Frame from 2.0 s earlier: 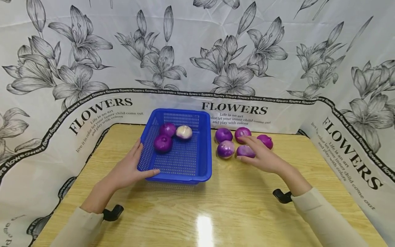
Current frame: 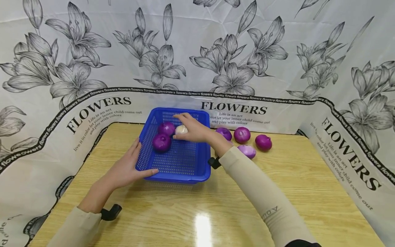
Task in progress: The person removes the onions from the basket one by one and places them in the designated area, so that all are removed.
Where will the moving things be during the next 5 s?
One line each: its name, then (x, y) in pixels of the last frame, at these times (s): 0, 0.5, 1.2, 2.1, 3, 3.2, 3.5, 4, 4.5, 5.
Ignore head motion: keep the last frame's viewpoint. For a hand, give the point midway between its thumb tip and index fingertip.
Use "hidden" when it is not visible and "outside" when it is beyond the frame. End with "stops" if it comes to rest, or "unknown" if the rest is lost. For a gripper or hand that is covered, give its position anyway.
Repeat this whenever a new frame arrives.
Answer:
large purple onion: (162, 143) (162, 143) (161, 142) (159, 145) (176, 131) (187, 133) (204, 137) (220, 147) (239, 153) (258, 156)
right hand: (179, 126) (170, 129) (168, 139) (163, 144) (181, 131) (192, 133) (208, 136) (225, 147) (243, 152) (262, 154)

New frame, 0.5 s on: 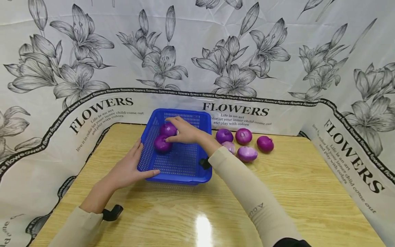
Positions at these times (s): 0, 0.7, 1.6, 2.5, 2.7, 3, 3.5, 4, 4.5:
large purple onion: (163, 143) (163, 143) (160, 146) (178, 132) (189, 134) (205, 138) (222, 148) (241, 154) (259, 157)
right hand: (172, 129) (170, 140) (165, 145) (182, 132) (194, 134) (209, 137) (227, 148) (244, 154) (263, 155)

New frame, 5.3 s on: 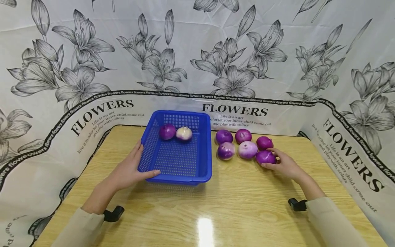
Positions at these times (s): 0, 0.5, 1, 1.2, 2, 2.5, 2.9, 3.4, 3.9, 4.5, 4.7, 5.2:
white peeled onion: (184, 134) (184, 134) (184, 134) (184, 134) (184, 134) (184, 134) (183, 133) (186, 137) (185, 135) (186, 125) (191, 124) (208, 131)
right hand: (270, 156) (273, 155) (261, 149) (251, 147) (206, 133) (191, 131) (189, 135) (191, 138) (190, 135) (192, 125) (196, 124) (214, 132)

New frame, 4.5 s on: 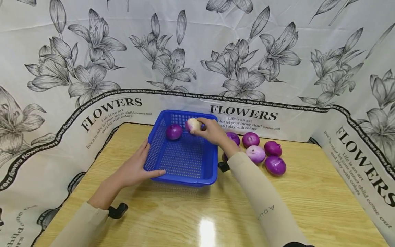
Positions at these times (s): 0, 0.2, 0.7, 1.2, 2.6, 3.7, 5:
white peeled onion: (194, 126) (198, 126) (216, 133) (232, 150) (232, 174) stops
right hand: (199, 126) (204, 126) (222, 134) (238, 150) (239, 173) (239, 154) (203, 135)

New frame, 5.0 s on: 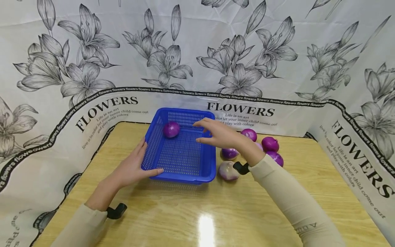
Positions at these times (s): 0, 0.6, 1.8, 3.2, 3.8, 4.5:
small purple onion: (171, 130) (171, 130) (170, 130) (181, 132) (206, 141) (235, 154)
right hand: (201, 133) (186, 125) (177, 130) (187, 132) (210, 140) (241, 153)

